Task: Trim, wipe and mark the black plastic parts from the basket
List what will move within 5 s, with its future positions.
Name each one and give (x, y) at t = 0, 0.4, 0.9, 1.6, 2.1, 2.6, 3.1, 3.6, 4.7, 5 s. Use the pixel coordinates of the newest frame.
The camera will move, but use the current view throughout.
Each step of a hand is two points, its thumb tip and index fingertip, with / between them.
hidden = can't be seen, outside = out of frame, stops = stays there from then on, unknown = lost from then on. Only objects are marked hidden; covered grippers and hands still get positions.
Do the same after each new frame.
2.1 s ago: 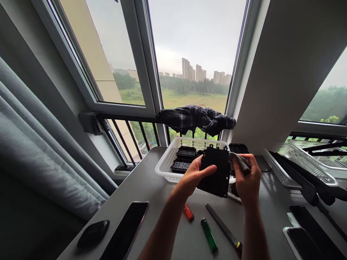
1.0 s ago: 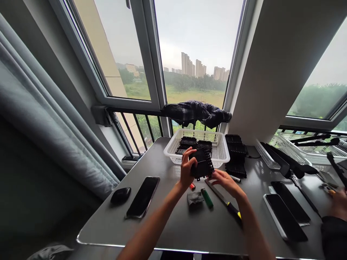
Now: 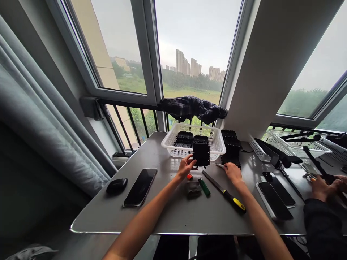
black plastic plate: (201, 153) (199, 154) (201, 157) (205, 161) stops
white marker pen: (221, 166) (219, 167) (213, 162) (218, 170) (216, 165) (214, 166) (214, 166) (217, 170) (217, 169) (218, 166)
left hand: (198, 160)/(196, 156) (196, 161)/(194, 156) (197, 163)/(196, 158) (202, 167)/(200, 160) (202, 167)/(200, 161) stops
right hand: (225, 168)/(223, 168) (222, 169)/(222, 170) (215, 157)/(215, 152) (215, 168)/(214, 164) (209, 168)/(208, 170) (208, 168)/(208, 170) (208, 168)/(208, 171) (210, 168)/(210, 168) (211, 167)/(209, 165) (214, 166)/(212, 159)

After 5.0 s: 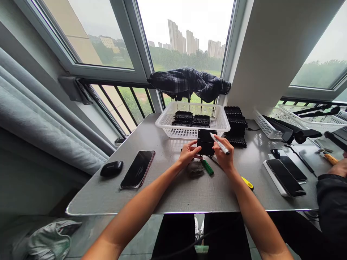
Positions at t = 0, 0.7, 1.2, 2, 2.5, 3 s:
black plastic plate: (206, 142) (207, 143) (207, 141) (199, 137) (199, 137) (200, 144)
white marker pen: (220, 144) (220, 143) (222, 145) (222, 143) (214, 151) (213, 154)
left hand: (203, 147)/(202, 142) (204, 149)/(203, 142) (203, 148)/(201, 142) (196, 142)/(194, 137) (195, 143)/(193, 138) (192, 142)/(194, 143)
right hand: (216, 143)/(213, 136) (215, 143)/(213, 134) (218, 142)/(217, 133) (221, 145)/(219, 139) (216, 153)/(213, 151) (217, 141)/(213, 141)

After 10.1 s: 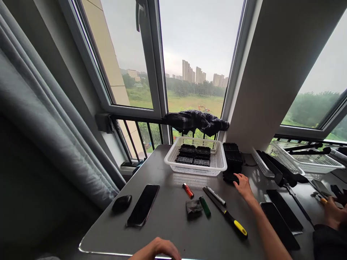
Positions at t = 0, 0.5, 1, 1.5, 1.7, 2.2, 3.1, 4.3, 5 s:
black plastic plate: (231, 176) (232, 177) (227, 168) (215, 150) (212, 149) (209, 150) (208, 148) (213, 152) (213, 152)
green lighter: (205, 207) (205, 207) (205, 207) (205, 207) (202, 202) (205, 203) (216, 156) (233, 156) (233, 156)
right hand: (235, 182)/(234, 176) (238, 183)/(235, 179) (229, 180)/(224, 176) (209, 202)/(205, 191) (207, 213)/(200, 201) (208, 205)/(205, 202) (220, 151)/(216, 159) (226, 150)/(225, 155) (226, 150)/(224, 155)

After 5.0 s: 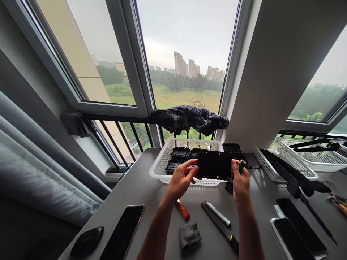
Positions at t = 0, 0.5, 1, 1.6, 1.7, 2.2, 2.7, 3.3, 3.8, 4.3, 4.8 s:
black plastic plate: (215, 165) (217, 167) (213, 163) (211, 162) (212, 162) (218, 165) (222, 168) (222, 168) (219, 167) (216, 167) (214, 166)
green lighter: (241, 167) (241, 168) (243, 165) (222, 168) (215, 175) (211, 179) (211, 179) (212, 178) (218, 174) (227, 172) (232, 171)
left hand: (201, 167)/(201, 162) (203, 172)/(202, 163) (201, 168)/(199, 160) (201, 167)/(198, 159) (201, 167)/(198, 159) (202, 172)/(203, 162) (203, 174)/(206, 164) (204, 174)/(207, 166) (203, 173)/(206, 166) (202, 171)/(202, 164) (201, 171)/(200, 163)
right hand: (233, 161)/(229, 166) (233, 162)/(230, 166) (238, 161)/(235, 161) (221, 168)/(213, 170) (217, 168)/(208, 176) (213, 175)/(211, 188) (213, 177)/(213, 188) (215, 176)/(214, 187) (221, 174)/(221, 183) (230, 172)/(229, 181) (235, 170)/(234, 180)

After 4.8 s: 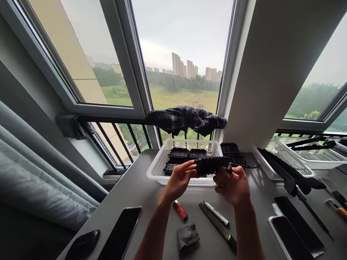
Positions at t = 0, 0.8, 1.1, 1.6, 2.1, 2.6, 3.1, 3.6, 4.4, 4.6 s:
black plastic plate: (212, 165) (208, 157) (208, 157) (213, 170) (209, 167) (213, 165) (212, 166) (210, 164) (205, 158) (206, 159)
green lighter: (229, 170) (226, 170) (236, 168) (238, 169) (231, 171) (214, 175) (221, 172) (217, 177) (231, 169) (232, 168)
left hand: (199, 170)/(197, 162) (198, 165)/(194, 157) (201, 168)/(194, 153) (206, 170)/(201, 168) (202, 169)/(197, 167) (202, 172)/(200, 171) (202, 172)/(201, 171) (202, 170)/(198, 168) (204, 168)/(194, 156) (203, 169)/(197, 157)
right hand: (232, 169)/(232, 179) (219, 167)/(223, 177) (222, 163)/(229, 168) (225, 164)/(233, 170) (229, 168)/(225, 175) (215, 171)/(214, 181) (223, 168)/(220, 177) (219, 167)/(217, 178) (217, 165)/(219, 168) (219, 164)/(220, 171)

